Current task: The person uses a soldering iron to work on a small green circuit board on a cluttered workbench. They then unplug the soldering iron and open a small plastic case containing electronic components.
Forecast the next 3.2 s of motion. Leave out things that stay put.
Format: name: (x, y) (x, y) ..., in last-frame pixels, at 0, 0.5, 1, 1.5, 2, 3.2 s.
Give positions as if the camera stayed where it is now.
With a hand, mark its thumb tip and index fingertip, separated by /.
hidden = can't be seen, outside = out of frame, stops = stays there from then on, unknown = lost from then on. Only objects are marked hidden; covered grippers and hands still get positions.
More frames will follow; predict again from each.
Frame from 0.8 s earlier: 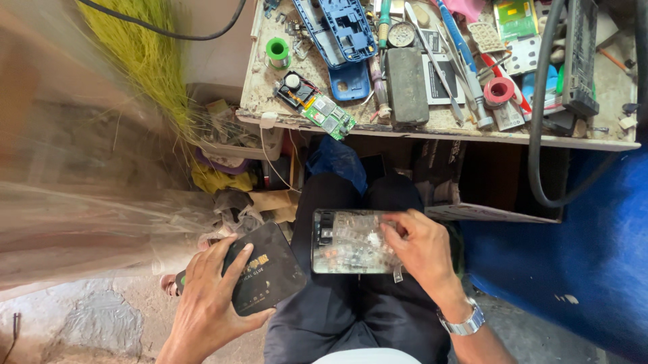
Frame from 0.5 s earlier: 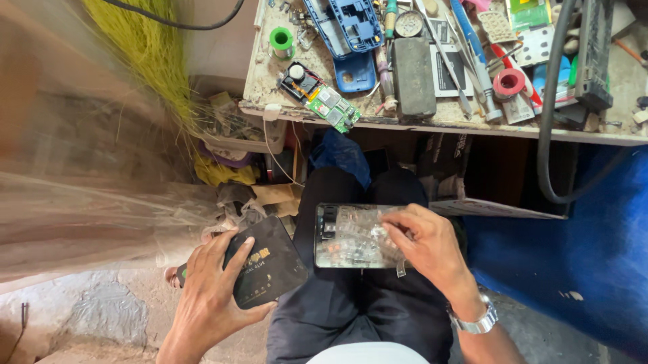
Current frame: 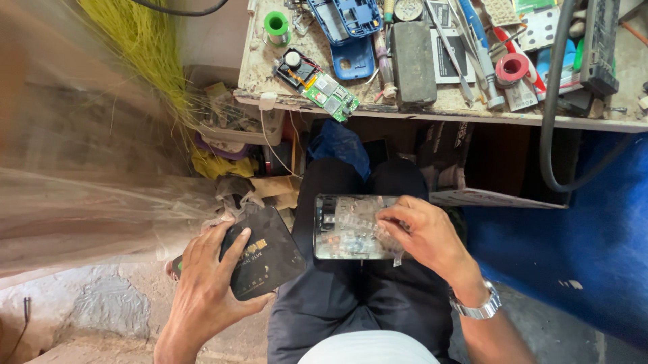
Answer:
black case lid with gold lettering: (258, 254) (259, 255) (258, 255) (258, 256) (258, 257) (299, 255)
strip of small electronic components: (319, 212) (319, 212) (319, 212) (319, 212) (339, 199) (390, 235)
left hand: (267, 296)/(247, 229) (265, 297)/(247, 230) (265, 298)/(246, 230) (264, 298)/(244, 232) (266, 298)/(244, 233) (301, 297)/(290, 228)
right hand: (381, 227)/(383, 218) (376, 244)/(378, 235) (379, 226)/(382, 219) (364, 221)/(365, 209) (358, 208)/(362, 204) (407, 237)/(416, 237)

